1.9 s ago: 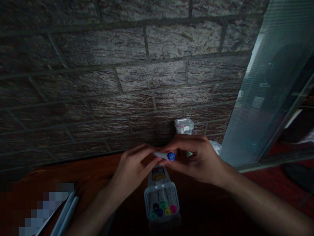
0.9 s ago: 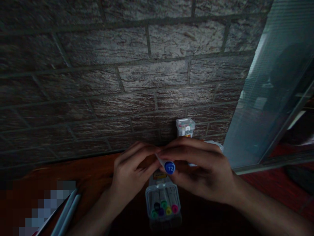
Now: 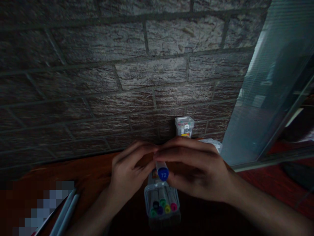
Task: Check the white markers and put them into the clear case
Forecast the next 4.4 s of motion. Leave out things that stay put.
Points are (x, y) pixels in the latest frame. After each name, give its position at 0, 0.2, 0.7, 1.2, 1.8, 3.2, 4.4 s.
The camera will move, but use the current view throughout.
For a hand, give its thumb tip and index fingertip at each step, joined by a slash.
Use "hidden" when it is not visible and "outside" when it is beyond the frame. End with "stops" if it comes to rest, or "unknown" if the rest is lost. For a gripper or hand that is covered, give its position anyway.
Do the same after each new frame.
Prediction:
white marker with blue ends: (161, 167) (160, 167) (161, 167) (161, 166) (164, 153) (165, 147) outside
left hand: (157, 155)/(158, 154) (156, 154)/(158, 154) (154, 154)/(159, 154) (157, 155)/(159, 154) (158, 154)/(156, 150) (149, 148)/(154, 141) (153, 163)/(159, 158)
right hand: (163, 172)/(154, 162) (164, 170)/(153, 163) (163, 171)/(154, 163) (163, 171)/(154, 163) (168, 161)/(167, 151) (182, 157)/(174, 150) outside

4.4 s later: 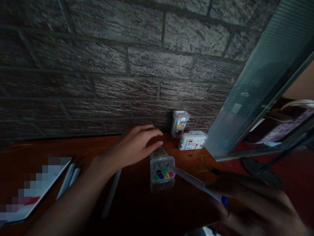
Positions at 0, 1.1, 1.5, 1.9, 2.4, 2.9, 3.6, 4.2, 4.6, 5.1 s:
white marker with blue ends: (194, 182) (169, 171) (169, 169) stops
white marker with purple ends: (72, 182) (72, 182) (72, 182) (72, 182) (72, 182) (71, 190) (140, 140) (160, 140) stops
left hand: (162, 141)/(165, 138) (168, 152)/(171, 157) (170, 153)/(171, 157) (170, 153)/(170, 158) (161, 144)/(163, 149) (77, 178)/(77, 180) (143, 140)/(142, 135) (151, 142)/(152, 139) (144, 138)/(148, 136) (151, 143)/(151, 140)
right hand: (218, 199)/(211, 194) (174, 181)/(169, 177) (169, 176)/(166, 172) (167, 175)/(165, 170) (172, 144)/(171, 148) (170, 139)/(168, 144) (176, 135)/(169, 137) (175, 136)/(171, 135) (174, 136)/(170, 136) (170, 142)/(169, 138)

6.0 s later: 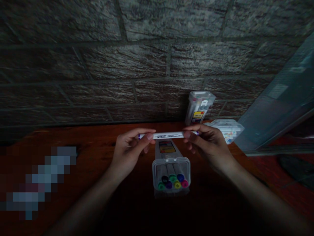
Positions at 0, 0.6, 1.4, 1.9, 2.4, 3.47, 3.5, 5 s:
white marker with purple ends: (168, 136) (168, 130) (170, 127) (170, 127) (169, 133) (170, 133) (170, 133) (170, 128)
left hand: (152, 135)/(155, 131) (147, 130)/(151, 127) (140, 128)/(148, 123) (141, 127)/(149, 123) (154, 134)/(153, 131) (153, 134)/(155, 132) (153, 134)/(155, 131) (144, 128)/(150, 124)
right hand: (185, 134)/(184, 131) (191, 126)/(189, 126) (196, 123)/(188, 120) (196, 123)/(189, 121) (185, 133)/(186, 129) (185, 133)/(187, 131) (185, 133)/(187, 130) (196, 123)/(189, 121)

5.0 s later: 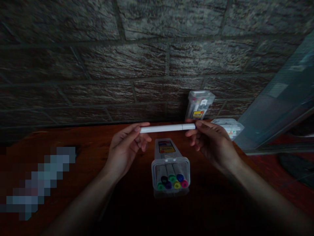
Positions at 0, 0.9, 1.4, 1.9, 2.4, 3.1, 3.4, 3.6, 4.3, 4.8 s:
white marker with purple ends: (167, 128) (168, 136) (169, 136) (168, 134) (168, 132) (167, 129) (167, 128) (167, 128) (166, 128) (167, 131)
left hand: (143, 128)/(149, 123) (157, 137)/(153, 136) (157, 137)/(155, 135) (155, 135)/(154, 133) (150, 132)/(151, 130) (143, 129)/(147, 125) (142, 128)/(147, 124) (140, 128)/(147, 125) (141, 127)/(147, 124) (152, 133)/(152, 129)
right hand: (195, 123)/(188, 121) (181, 136)/(186, 133) (179, 139)/(184, 133) (183, 135)/(184, 131) (186, 130)/(187, 130) (192, 125)/(188, 126) (193, 123)/(189, 123) (194, 123)/(188, 123) (194, 124)/(187, 121) (186, 130)/(186, 127)

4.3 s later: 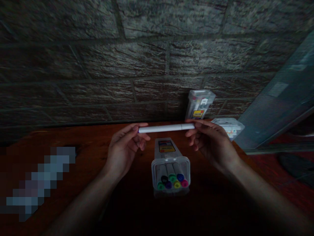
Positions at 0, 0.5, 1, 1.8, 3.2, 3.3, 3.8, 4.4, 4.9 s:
white marker with purple ends: (166, 128) (167, 131) (169, 135) (168, 136) (166, 131) stops
left hand: (141, 126)/(147, 124) (152, 132)/(152, 129) (158, 138)/(154, 136) (158, 138)/(154, 137) (145, 128)/(150, 127) (144, 127)/(149, 126) (143, 128)/(148, 126) (142, 128)/(148, 126) (142, 126)/(148, 123)
right hand: (194, 124)/(187, 121) (186, 129)/(187, 127) (178, 137)/(187, 133) (178, 137)/(182, 133) (188, 127)/(182, 125) (189, 126)/(182, 124) (191, 125)/(184, 122) (193, 123)/(185, 121) (193, 122)/(186, 123)

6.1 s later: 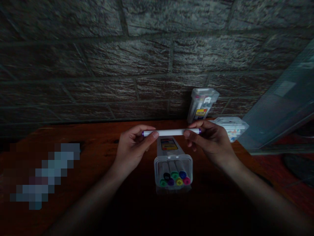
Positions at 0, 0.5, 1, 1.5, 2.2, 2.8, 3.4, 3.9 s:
white marker with purple ends: (171, 132) (171, 132) (170, 128) (170, 126) (170, 126) (170, 126) (172, 132) (171, 133)
left hand: (159, 133)/(157, 132) (157, 133)/(156, 129) (151, 126)/(153, 123) (146, 123)/(152, 121) (144, 124)/(151, 122) (147, 123)/(152, 123) (160, 136)/(156, 133) (159, 134)/(156, 132)
right hand: (184, 134)/(188, 130) (185, 133)/(188, 130) (190, 127)/(188, 127) (195, 122)/(189, 121) (198, 120)/(190, 119) (195, 122)/(191, 122) (183, 135)/(191, 130) (184, 134)/(190, 131)

